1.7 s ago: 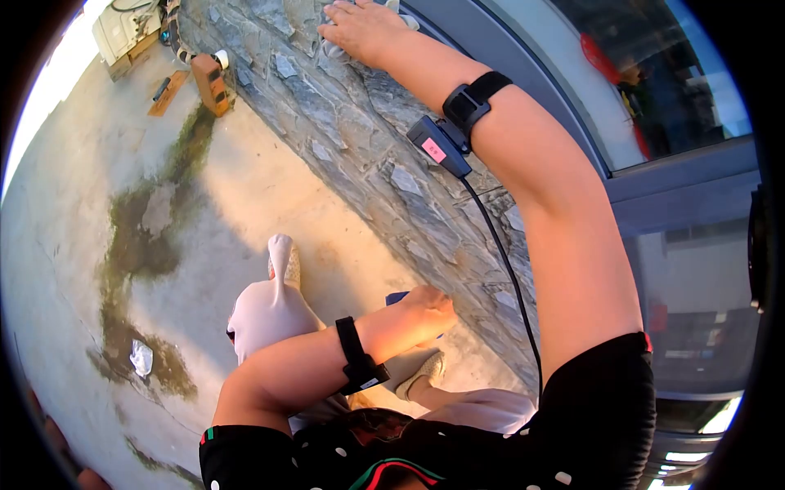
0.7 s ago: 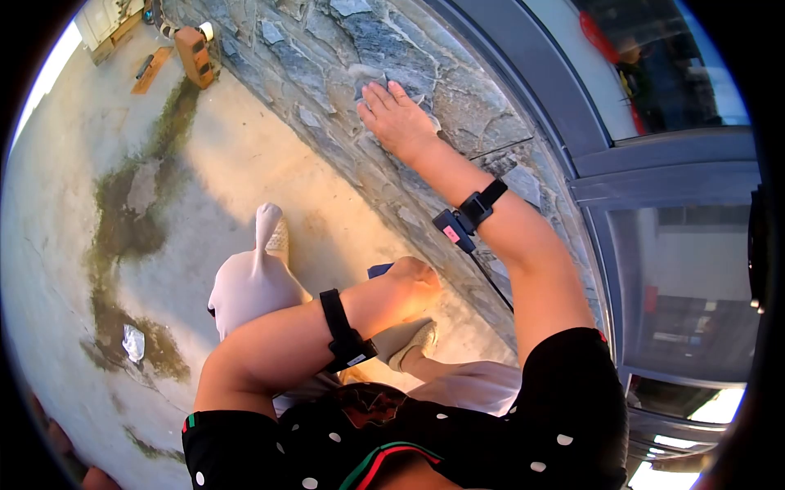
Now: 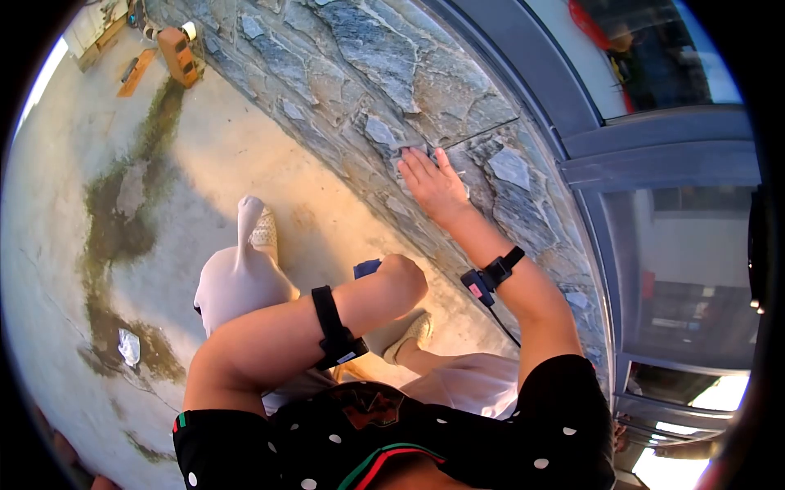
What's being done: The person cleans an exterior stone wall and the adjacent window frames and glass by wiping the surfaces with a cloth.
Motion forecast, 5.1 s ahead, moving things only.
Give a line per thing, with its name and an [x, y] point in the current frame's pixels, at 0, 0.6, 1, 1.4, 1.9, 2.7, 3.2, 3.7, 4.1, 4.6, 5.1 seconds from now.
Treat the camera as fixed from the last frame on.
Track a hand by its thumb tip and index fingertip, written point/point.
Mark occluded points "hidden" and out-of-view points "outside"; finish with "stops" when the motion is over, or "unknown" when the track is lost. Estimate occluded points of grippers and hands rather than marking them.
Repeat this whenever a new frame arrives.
light grey cloth: [429, 171] [486, 222] [502, 165] [539, 205] [516, 185] [484, 232] [376, 137] [458, 249] [370, 163] [405, 221] [354, 150]
blue cloth: [367, 268] [368, 267] [362, 270] [368, 261] [363, 268] [359, 277] [354, 270] [353, 279] [350, 281] [352, 283] [343, 285]
left hand: [391, 303]/[395, 296] [391, 299]/[395, 295] [385, 304]/[390, 297] [394, 296]/[399, 286] [388, 306]/[394, 296] [383, 313]/[386, 305] [379, 299]/[381, 294] [379, 314]/[382, 302] [379, 312]/[381, 300] [381, 312]/[384, 300] [371, 315]/[378, 297]
right hand: [418, 183]/[403, 161] [482, 232]/[473, 217] [489, 185]/[481, 164] [541, 221]/[546, 201] [521, 204]/[517, 180] [484, 249]/[471, 230] [371, 163]/[355, 144] [446, 262]/[439, 251] [354, 176]/[347, 164] [402, 237]/[400, 228] [334, 165]/[330, 154]

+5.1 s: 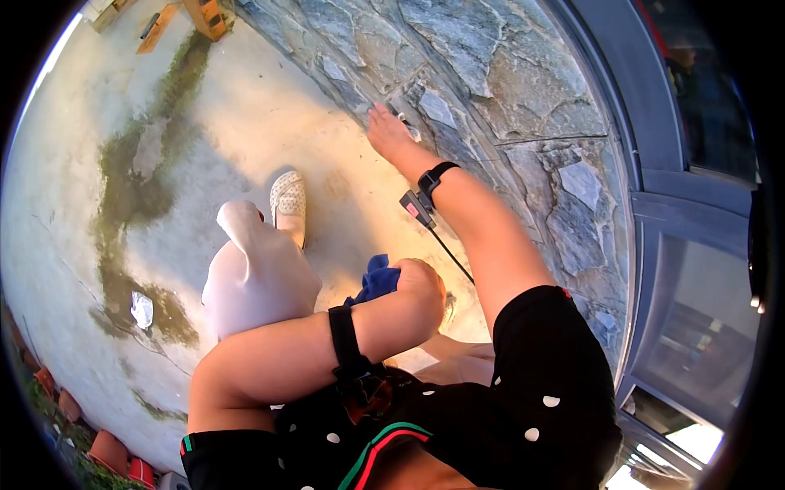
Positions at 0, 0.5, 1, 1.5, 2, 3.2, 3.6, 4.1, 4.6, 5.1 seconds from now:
light grey cloth: [400, 120] [462, 181] [434, 90] [602, 250] [635, 263] [659, 234] [745, 273] [741, 264] [648, 237] hidden
blue cloth: [378, 279] [393, 273] [383, 248] [397, 304] [403, 289] [399, 287] [401, 290] [403, 290] [402, 291] [406, 283]
left hand: [405, 316]/[414, 296] [414, 322]/[422, 302] [413, 290]/[419, 278] [415, 298]/[422, 275] [420, 288]/[430, 262] stops
right hand: [377, 135]/[373, 121] [454, 203]/[448, 182] [440, 117]/[432, 90] [598, 279]/[613, 254] [615, 289]/[648, 270] [647, 253]/[678, 243] unknown

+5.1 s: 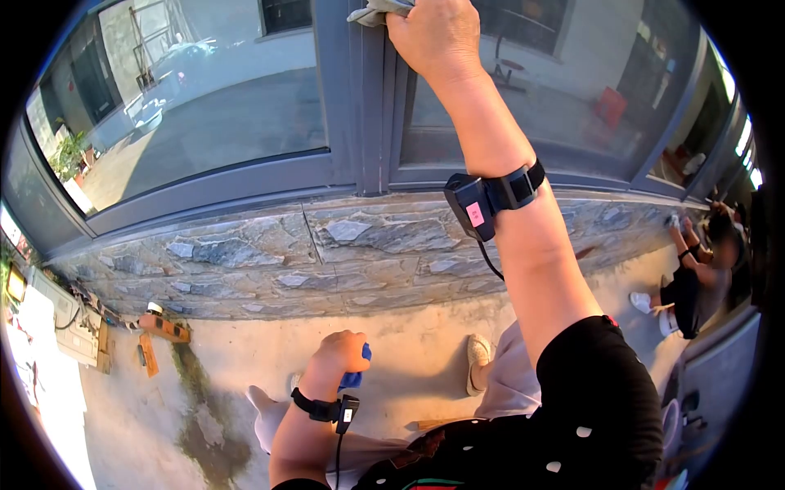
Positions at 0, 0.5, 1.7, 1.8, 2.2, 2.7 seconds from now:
light grey cloth: [380, 11] [377, 82] [335, 196] [334, 201] [481, 188] [433, 196]
right hand: [405, 2]/outside [400, 93]/[387, 55] [354, 200]/[347, 193] [353, 207]/[347, 198] [497, 202]/[488, 178] [451, 213]/[440, 186]

